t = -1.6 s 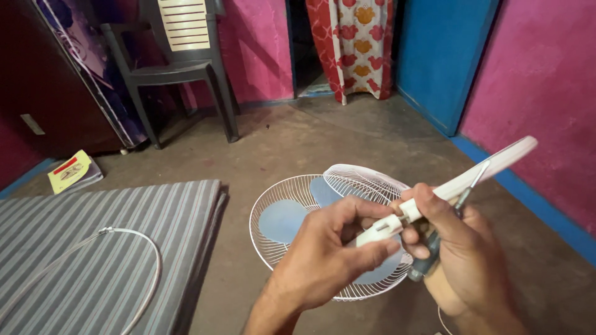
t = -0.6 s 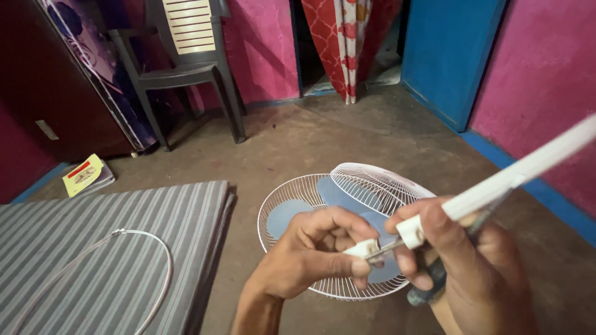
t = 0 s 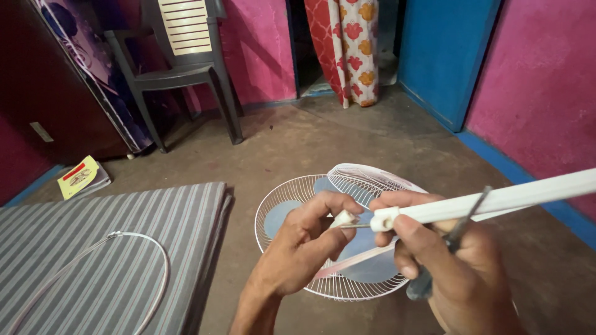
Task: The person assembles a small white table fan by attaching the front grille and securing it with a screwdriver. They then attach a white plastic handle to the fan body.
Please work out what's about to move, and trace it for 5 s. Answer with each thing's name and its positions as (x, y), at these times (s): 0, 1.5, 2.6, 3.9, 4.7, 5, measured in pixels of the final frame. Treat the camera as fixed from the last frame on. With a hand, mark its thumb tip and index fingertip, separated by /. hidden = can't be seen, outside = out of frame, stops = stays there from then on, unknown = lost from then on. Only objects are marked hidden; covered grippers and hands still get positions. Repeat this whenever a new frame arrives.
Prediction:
white plastic fan rim band: (494, 199) (489, 176) (465, 157) (450, 131) (460, 175) (445, 136)
dark-handled screwdriver: (451, 242) (432, 228) (428, 234) (431, 222) (404, 247) (412, 233)
left hand: (350, 233)/(358, 215) (355, 210)/(366, 219) (353, 238)/(371, 195) (361, 227)/(366, 224) (340, 235)/(346, 229) (347, 236)/(351, 234)
right hand: (407, 225)/(382, 208) (407, 203)/(384, 199) (422, 193)/(396, 188) (400, 203)/(375, 199) (365, 239)/(355, 217) (373, 223)/(361, 212)

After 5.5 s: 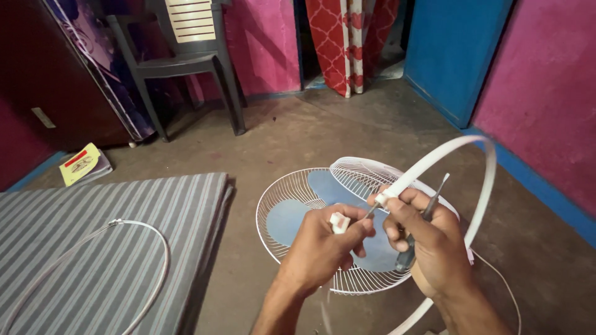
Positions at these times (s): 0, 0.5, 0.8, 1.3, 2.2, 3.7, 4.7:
white plastic fan rim band: (447, 147) (469, 183) (455, 159) (417, 160) (377, 131) (306, 198) (297, 201)
dark-handled screwdriver: (422, 221) (412, 227) (411, 227) (405, 229) (363, 251) (421, 254) (410, 247)
left hand: (369, 223)/(370, 225) (360, 218)/(354, 213) (358, 221)/(364, 228) (362, 227)/(362, 234) (345, 245)/(348, 238) (355, 226)/(362, 236) (344, 229)/(350, 223)
right hand: (396, 203)/(379, 202) (384, 208)/(377, 211) (385, 209)/(374, 208) (380, 212)/(371, 213) (347, 256)/(345, 243) (395, 237)/(387, 250) (381, 241)/(380, 256)

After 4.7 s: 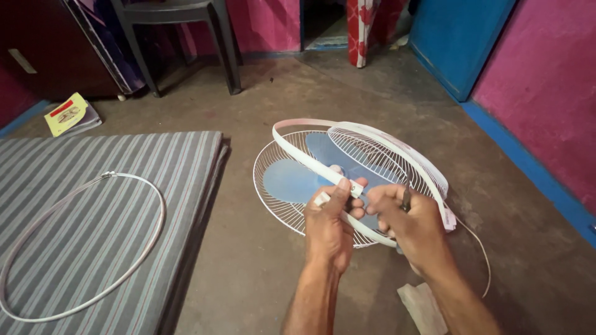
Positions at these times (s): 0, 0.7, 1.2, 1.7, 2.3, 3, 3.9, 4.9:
white plastic fan rim band: (298, 154) (301, 154) (305, 153) (308, 157) (312, 153) (321, 150) (362, 125) (387, 130)
dark-handled screwdriver: (405, 203) (397, 205) (389, 210) (391, 204) (388, 208) (405, 197) (393, 204) (413, 207)
left hand: (343, 183)/(349, 179) (338, 181)/(345, 180) (335, 183)/(347, 182) (338, 184)/(348, 193) (336, 188)/(349, 186) (355, 196)/(357, 197) (361, 212)/(364, 212) (365, 210)/(370, 213)
right hand: (378, 196)/(375, 211) (370, 197)/(366, 211) (367, 194)/(360, 213) (372, 203)/(360, 214) (366, 196)/(358, 212) (372, 197)/(376, 191) (362, 213)/(373, 218) (382, 213)/(377, 200)

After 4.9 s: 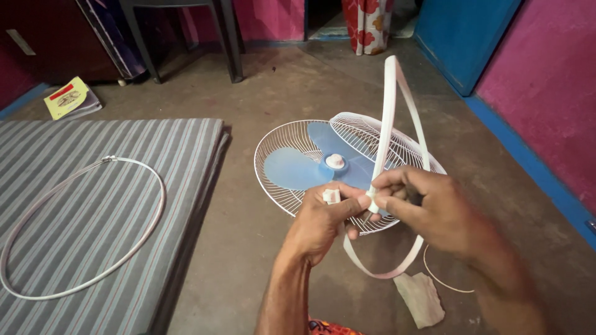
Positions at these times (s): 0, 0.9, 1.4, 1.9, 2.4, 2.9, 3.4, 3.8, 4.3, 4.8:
white plastic fan rim band: (388, 116) (392, 113) (391, 114) (385, 114) (380, 115) (377, 117) (367, 119) (389, 115) (383, 116) (381, 118)
dark-handled screwdriver: (412, 195) (401, 190) (401, 189) (403, 189) (400, 188) (396, 188) (397, 185) (401, 185) stops
left hand: (364, 196)/(369, 200) (361, 197)/(367, 201) (364, 195)/(366, 200) (359, 194)/(365, 198) (357, 194)/(361, 198) (360, 194)/(362, 199) (356, 192)/(361, 195) (360, 201)/(366, 182) (361, 201)/(365, 189) (362, 200)/(365, 190)
right hand: (381, 200)/(376, 187) (370, 198)/(388, 209) (374, 197)/(384, 204) (370, 195)/(380, 201) (366, 195)/(389, 207) (368, 195)/(377, 200) (370, 191)/(376, 198) (369, 188)/(382, 198) (371, 191)/(385, 202) (371, 190)/(378, 199)

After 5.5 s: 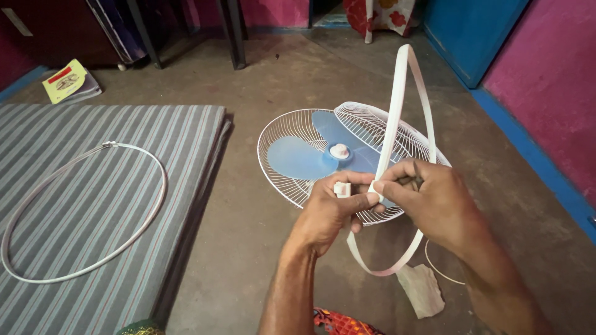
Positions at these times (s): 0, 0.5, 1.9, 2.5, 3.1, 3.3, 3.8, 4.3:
dark-handled screwdriver: (416, 180) (428, 174) (411, 178) (416, 178) (414, 182) (411, 181) (405, 185) (412, 182)
right hand: (383, 186)/(386, 187) (387, 182)/(386, 166) (379, 183)/(395, 192) (380, 182)/(389, 183) (380, 185)/(385, 182) (379, 187)/(398, 194) (379, 190)/(389, 197) (382, 188)/(391, 195)

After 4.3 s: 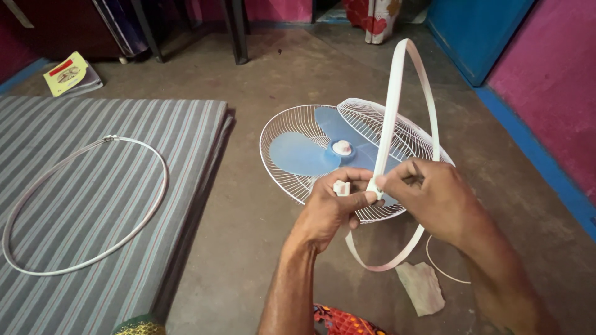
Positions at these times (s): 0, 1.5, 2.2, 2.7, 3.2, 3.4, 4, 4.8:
white plastic fan rim band: (392, 102) (394, 103) (398, 104) (393, 103) (387, 96) (383, 95) (388, 90) (439, 69)
dark-handled screwdriver: (414, 178) (410, 181) (409, 182) (413, 178) (414, 184) (436, 185) (434, 196) (463, 208)
left hand: (372, 195)/(374, 180) (372, 198)/(374, 182) (372, 199)/(374, 183) (371, 198)/(373, 182) (369, 201)/(372, 185) (370, 201)/(373, 184) (370, 196)/(375, 180) (386, 202)/(390, 183)
right hand: (383, 183)/(393, 190) (379, 185)/(399, 194) (382, 184)/(394, 195) (379, 184)/(388, 187) (382, 191)/(392, 197) (397, 197)/(391, 191) (387, 198)/(390, 187) (403, 204)/(414, 183)

